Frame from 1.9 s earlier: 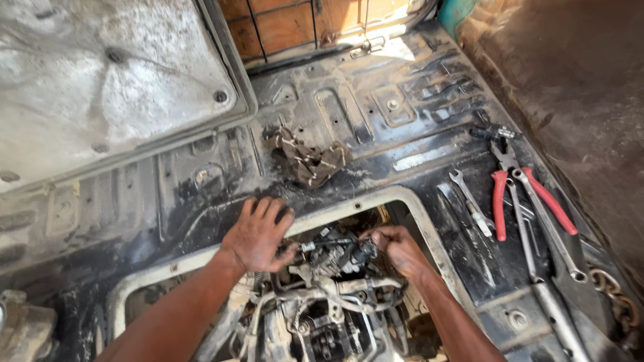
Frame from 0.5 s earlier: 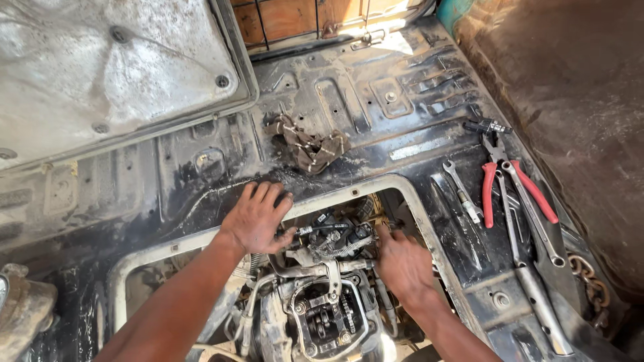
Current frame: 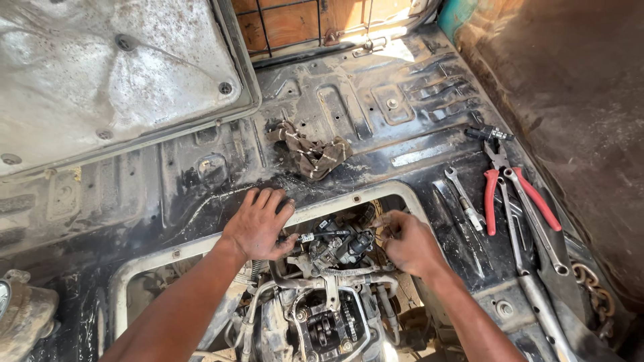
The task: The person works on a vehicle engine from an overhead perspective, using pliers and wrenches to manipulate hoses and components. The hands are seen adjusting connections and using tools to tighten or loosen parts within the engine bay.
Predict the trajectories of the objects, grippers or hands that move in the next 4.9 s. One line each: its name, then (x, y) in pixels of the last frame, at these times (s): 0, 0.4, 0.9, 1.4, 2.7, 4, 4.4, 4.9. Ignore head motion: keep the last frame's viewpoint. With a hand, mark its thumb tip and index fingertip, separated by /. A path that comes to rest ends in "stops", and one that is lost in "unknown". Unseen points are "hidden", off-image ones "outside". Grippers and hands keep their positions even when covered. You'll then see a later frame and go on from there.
small metal bolt: (376, 228) (391, 180) (372, 135) (353, 93) stops
right hand: (395, 248)/(378, 227) (382, 188)/(388, 182) (395, 168)/(386, 156) (361, 198)/(361, 204) (369, 194)/(359, 186) (379, 198)/(363, 192) (363, 218)/(378, 218) (364, 203)/(365, 204)

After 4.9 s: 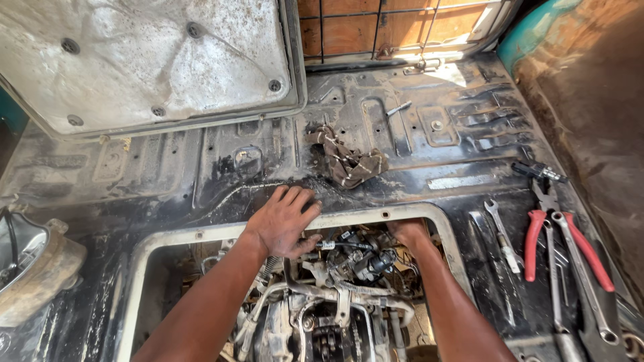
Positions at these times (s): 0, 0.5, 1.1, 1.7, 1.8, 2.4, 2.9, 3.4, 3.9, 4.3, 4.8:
right hand: (390, 222)/(390, 224) (404, 220)/(391, 207) (404, 219)/(392, 204) (379, 203)/(364, 193) (374, 205)/(359, 194) (371, 215)/(366, 200) (340, 216)/(341, 211) (333, 220)/(330, 215) (325, 224)/(325, 222) (343, 230)/(339, 227) (361, 231)/(366, 225)

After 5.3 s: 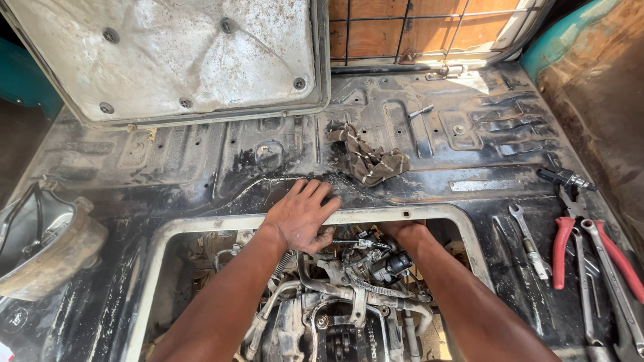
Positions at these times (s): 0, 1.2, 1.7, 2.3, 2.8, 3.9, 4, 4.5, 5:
black and silver fuel injector: (565, 179) (565, 179) (565, 179) (565, 179) (549, 170) (414, 273) (419, 272) (436, 269) (423, 280)
short grey rubber hose: hidden (395, 245) (389, 241) (388, 239) (388, 237) (393, 234) (397, 227) (404, 233) (400, 234)
left hand: (327, 233)/(333, 202) (328, 233)/(334, 201) (333, 235)/(338, 200) (428, 237)/(420, 203) (353, 204)/(333, 181) (396, 264)/(374, 259) (395, 259)/(380, 254) (417, 247)/(418, 255) (411, 250)/(413, 256)
right hand: (377, 208)/(384, 203) (412, 241)/(410, 245) (416, 250)/(415, 223) (432, 194)/(392, 205) (540, 180)/(555, 163) (423, 270)/(417, 258) (428, 270)/(421, 262) (438, 282)/(431, 267) (423, 287)/(427, 279)

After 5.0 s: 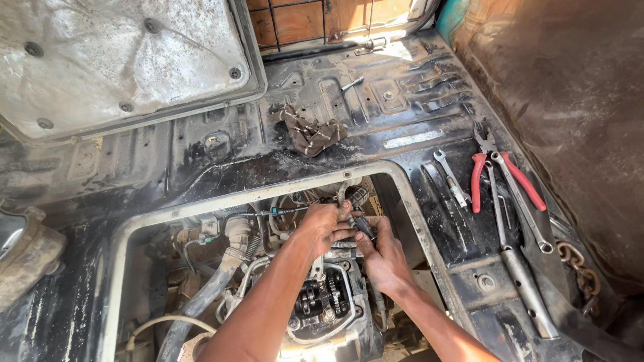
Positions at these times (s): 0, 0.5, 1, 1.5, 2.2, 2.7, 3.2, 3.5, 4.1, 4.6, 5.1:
red-handled pliers: (492, 162) (492, 162) (492, 162) (492, 162) (492, 162) (492, 162) (497, 156) (497, 145) (406, 172) (318, 233) (313, 240)
black and silver fuel injector: (363, 227) (362, 220) (363, 224) (363, 222) (351, 231) (343, 228) (334, 227) (380, 247) stops
long silver ring wrench: (520, 201) (520, 201) (520, 201) (520, 201) (520, 201) (520, 201) (520, 201) (509, 181) (488, 189) (463, 198) (463, 198)
short grey rubber hose: (342, 194) (343, 192) (343, 196) (343, 194) (337, 194) (334, 195) (332, 192) (358, 203) (355, 199) (355, 203) (359, 207)
left hand: (351, 204)/(354, 210) (351, 205)/(351, 211) (351, 207)/(354, 215) (350, 205)/(351, 212) (343, 203)/(352, 210) (339, 225)/(330, 208) (330, 207)/(341, 208) (370, 230)/(374, 235) (372, 231)/(368, 222) (333, 232)/(353, 222) (350, 230)/(368, 225)
right hand: (359, 230)/(364, 224) (365, 225)/(363, 228) (368, 233)/(367, 229) (364, 234)/(365, 225) (356, 214)/(346, 220) (436, 171)/(451, 168) (503, 163)/(523, 154) (495, 132)/(508, 147) (417, 148)/(404, 156) (312, 218)/(307, 216) (314, 215)/(306, 222)

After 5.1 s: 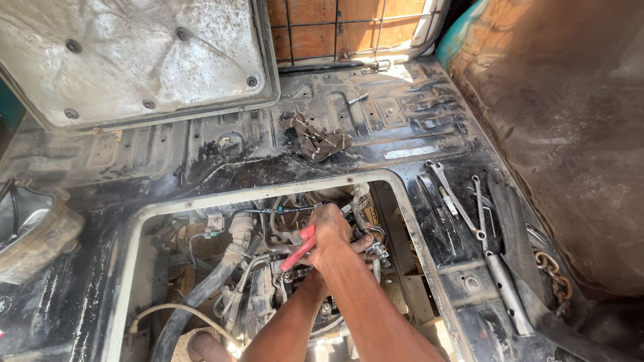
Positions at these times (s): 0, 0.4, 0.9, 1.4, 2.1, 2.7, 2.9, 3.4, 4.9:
red-handled pliers: (318, 234) (329, 227) (359, 230) (349, 244) (351, 247) (440, 188) stops
black and silver fuel injector: (376, 249) hidden hidden hidden hidden (331, 225) (326, 227) (339, 236) (345, 232)
short grey rubber hose: (358, 211) (354, 200) (355, 197) (342, 203) (339, 201) (329, 195) (327, 198) (332, 198) (334, 200)
left hand: (350, 230)/(366, 227) (347, 230)/(358, 226) (348, 232)/(358, 226) (341, 230)/(354, 232) (331, 222)/(345, 225) (325, 210)/(330, 214) (321, 214)/(323, 216) (325, 235)/(328, 223) (315, 180)/(309, 183)
right hand: (320, 212)/(312, 218) (330, 223)/(326, 221) (370, 240)/(363, 229) (356, 254)/(358, 245) (377, 264)/(341, 244) (426, 207)/(442, 210) (423, 202)/(451, 189) (328, 210)/(338, 213) (332, 219)/(339, 219)

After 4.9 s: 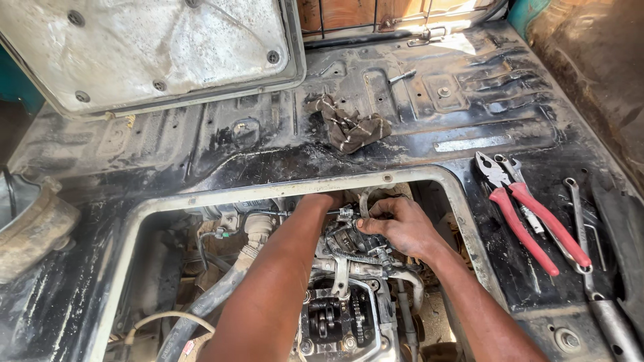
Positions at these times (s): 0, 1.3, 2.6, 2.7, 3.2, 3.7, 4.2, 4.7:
left hand: (346, 176)/(339, 179) (341, 191)/(339, 189) (338, 189)/(333, 184) (335, 189)/(330, 184) (334, 209)/(329, 207) (333, 205)/(324, 211) (307, 224)/(289, 215) (294, 225)/(282, 216)
right hand: (359, 228)/(370, 227) (356, 228)/(369, 222) (356, 231)/(369, 224) (357, 231)/(370, 226) (358, 225)/(368, 221) (354, 221)/(367, 216) (350, 233)/(352, 204) (311, 256)/(317, 208)

